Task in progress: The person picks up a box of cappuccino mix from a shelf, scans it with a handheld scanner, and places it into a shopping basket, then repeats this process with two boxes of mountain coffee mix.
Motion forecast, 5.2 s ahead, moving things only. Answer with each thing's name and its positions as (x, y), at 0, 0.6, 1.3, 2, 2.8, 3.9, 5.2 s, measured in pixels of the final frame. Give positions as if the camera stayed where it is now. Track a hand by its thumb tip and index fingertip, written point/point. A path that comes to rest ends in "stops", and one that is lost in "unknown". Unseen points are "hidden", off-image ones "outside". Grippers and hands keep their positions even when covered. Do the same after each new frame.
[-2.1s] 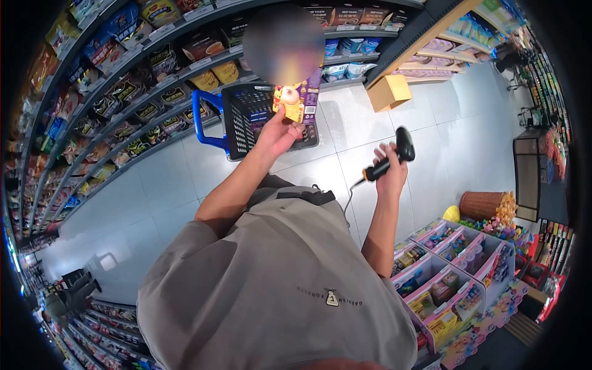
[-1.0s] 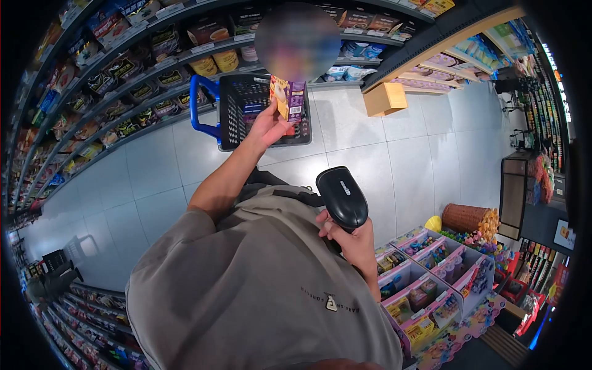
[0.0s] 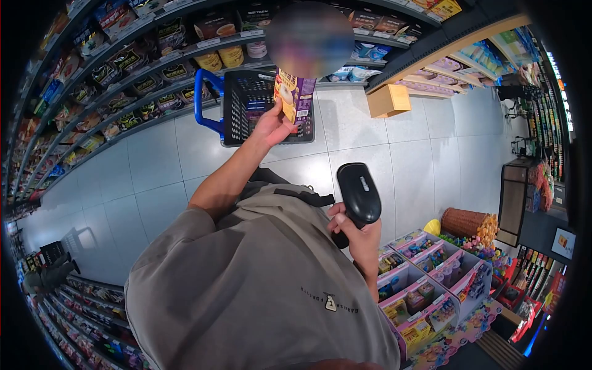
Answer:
purple cappuccino mix box: (294, 94) (336, 143) (308, 139) (268, 105) (266, 106) (262, 123) (260, 120)
black handheld barcode scanner: (358, 196) (408, 173) (365, 149) (320, 107) (341, 136) (326, 241) (328, 221)
left hand: (278, 98)/(292, 94) (304, 144)/(314, 132) (283, 149)/(286, 118) (253, 117)/(255, 95) (254, 112)/(256, 102) (255, 123)/(255, 122) (254, 121)/(254, 118)
right hand: (339, 215)/(339, 208) (388, 169)/(401, 158) (325, 159)/(347, 140) (288, 123)/(300, 107) (327, 141)/(330, 137) (317, 242)/(321, 243) (320, 223)/(323, 224)

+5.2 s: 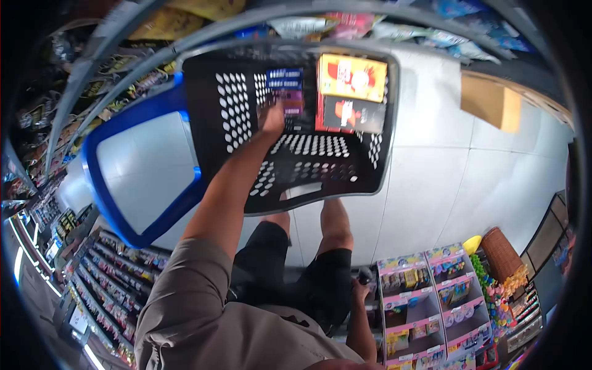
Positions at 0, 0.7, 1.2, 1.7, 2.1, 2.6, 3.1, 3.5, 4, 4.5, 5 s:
purple cappuccino mix box: (290, 110) (282, 124) (282, 124) (282, 124) (282, 124) hidden hidden hidden hidden hidden hidden
black handheld barcode scanner: (364, 277) (396, 285) (416, 273) (376, 294) (353, 278) (366, 282) (400, 290) (405, 296) (458, 283) (472, 250) (511, 244)
left hand: (279, 109)/(280, 103) (290, 195)/(288, 195) (287, 257)/(289, 253) (235, 295)/(238, 282) (222, 294)/(223, 278) (314, 316)/(311, 296) (438, 343)/(441, 328) (455, 290)/(458, 276) unknown
right hand: (353, 277)/(356, 278) (385, 284)/(383, 284) (404, 269)/(404, 274) (365, 291)/(364, 296) (343, 278)/(345, 276) (360, 281)/(358, 280) (392, 286)/(391, 290) (397, 292)/(396, 294) (452, 278)/(452, 283) (466, 248)/(463, 251) (506, 239)/(505, 244)

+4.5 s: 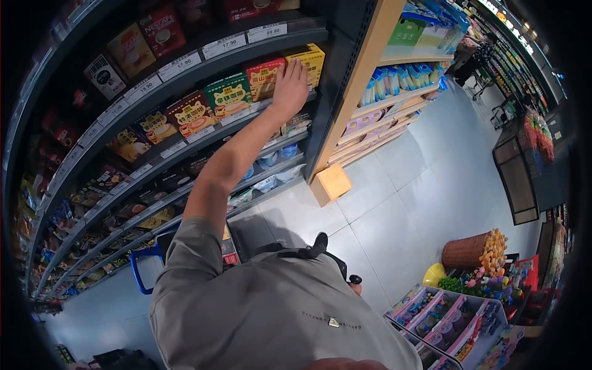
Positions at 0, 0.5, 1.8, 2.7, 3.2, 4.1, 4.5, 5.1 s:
black handheld barcode scanner: (355, 280) (384, 249) (371, 250) (369, 180) (377, 178) (329, 205) (320, 208) (309, 205)
yellow mountain coffee box: (308, 66) (311, 68) (328, 73) (329, 170) (332, 163) (281, 182) (279, 184) (271, 185)
left hand: (306, 86)/(303, 65) (304, 69)/(304, 54) (312, 84)/(313, 63) (310, 149)/(298, 145) (303, 164)/(313, 161) (261, 182)/(278, 171) (264, 184)/(272, 171) (264, 181)/(262, 169)
right hand: (345, 282)/(348, 286) (373, 252)/(376, 254) (361, 254)/(364, 256) (362, 185)/(360, 182) (363, 181)/(368, 173) (296, 219)/(323, 198) (290, 220)/(316, 198) (292, 219)/(308, 203)

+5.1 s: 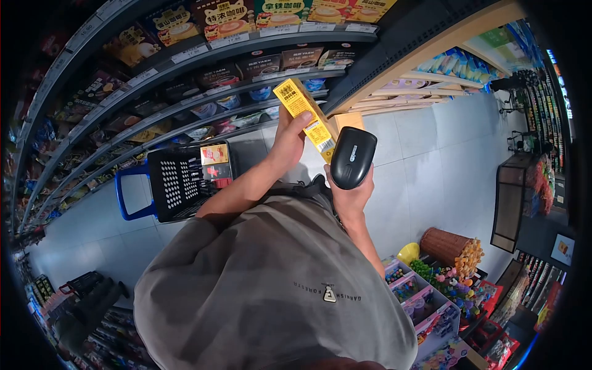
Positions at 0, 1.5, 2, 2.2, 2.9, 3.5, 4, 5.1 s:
black handheld barcode scanner: (352, 158) (349, 223) (350, 216) (371, 193) (367, 151) (380, 143) (354, 174) (323, 231)
yellow mountain coffee box: (306, 119) (283, 106) (279, 109) (284, 113) (323, 134) (332, 155) (282, 182) (215, 198)
left hand: (307, 114)/(303, 98) (288, 110)/(262, 85) (282, 112)/(263, 87) (251, 107)/(279, 97) (284, 119)/(321, 113) (325, 147)/(324, 128) (260, 188)/(263, 175) (199, 189)/(202, 185)
right hand: (327, 168)/(350, 156) (335, 250)/(342, 232) (331, 239)/(336, 227) (345, 204)/(348, 201) (351, 158)/(354, 151) (366, 157)/(369, 144) (345, 187)/(345, 182) (314, 237)/(319, 238)

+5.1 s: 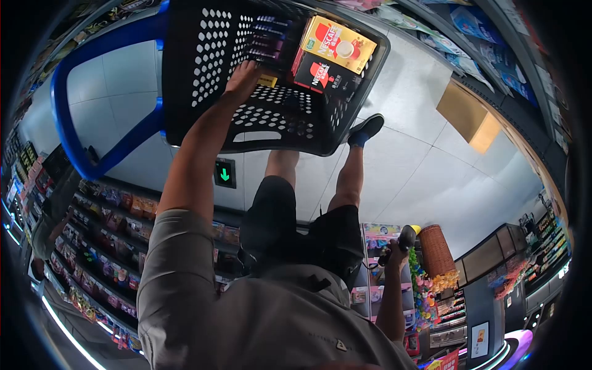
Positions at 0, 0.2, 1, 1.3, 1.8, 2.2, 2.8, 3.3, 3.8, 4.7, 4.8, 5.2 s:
black handheld barcode scanner: (404, 240) (401, 239) (400, 234) (401, 233) (398, 233) (406, 241) (406, 242) (399, 245) (405, 239) (390, 249) (401, 248) (420, 248)
yellow mountain coffee box: (263, 80) (262, 75) (265, 63) (265, 66) (369, 90) stops
black shopping basket with blue handle: (264, 79) (264, 79) (264, 79) (264, 79) (273, 73) (280, 75) (326, 80) (374, 93) (392, 98) (390, 89) stops
left hand: (256, 78)/(265, 71) (254, 71)/(258, 64) (253, 59)/(256, 55) (254, 63)/(256, 58) (335, 131)/(323, 107) (358, 127)/(354, 101) (392, 130)/(395, 108) (434, 140)/(439, 122) (449, 163)/(442, 135) (498, 250)/(514, 238) (529, 260)/(550, 251) unknown
right hand: (392, 241)/(393, 240) (388, 239)/(389, 239) (389, 235)/(392, 236) (388, 235)/(390, 236) (385, 235)/(387, 236) (395, 241)/(395, 243) (397, 242)/(396, 244) (390, 245)/(389, 247) (398, 237)/(395, 240) (385, 244)/(385, 245) (395, 243)/(395, 246) (415, 243)/(415, 245)

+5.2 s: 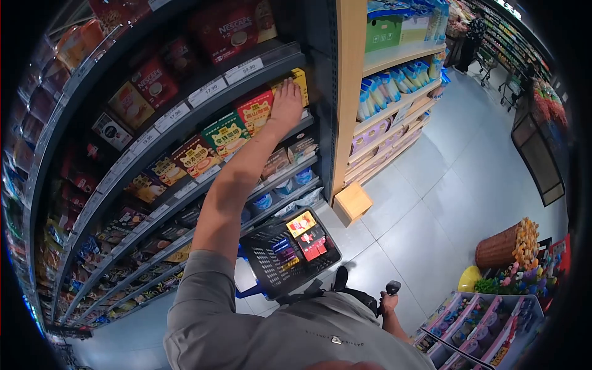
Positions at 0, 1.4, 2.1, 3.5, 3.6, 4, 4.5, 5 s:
black handheld barcode scanner: (392, 290) (383, 313) (381, 303) (320, 258) (319, 262) (310, 269) (310, 265) (313, 251)
yellow mountain coffee box: (293, 89) (296, 91) (303, 91) (286, 241) (285, 243) (281, 245) (283, 243) (283, 235)
left hand: (301, 104)/(296, 83) (293, 90)/(288, 82) (287, 103)/(292, 86) (247, 224)/(246, 218) (241, 230)/(246, 224) (251, 268)/(251, 252) (254, 271)/(249, 251) (256, 265)/(250, 246)
right hand: (382, 293)/(385, 293) (373, 314)/(376, 314) (370, 305)/(374, 306) (306, 263)/(310, 252) (303, 266)/(308, 256) (296, 270)/(301, 262) (297, 268)/(301, 258) (301, 255)/(304, 247)

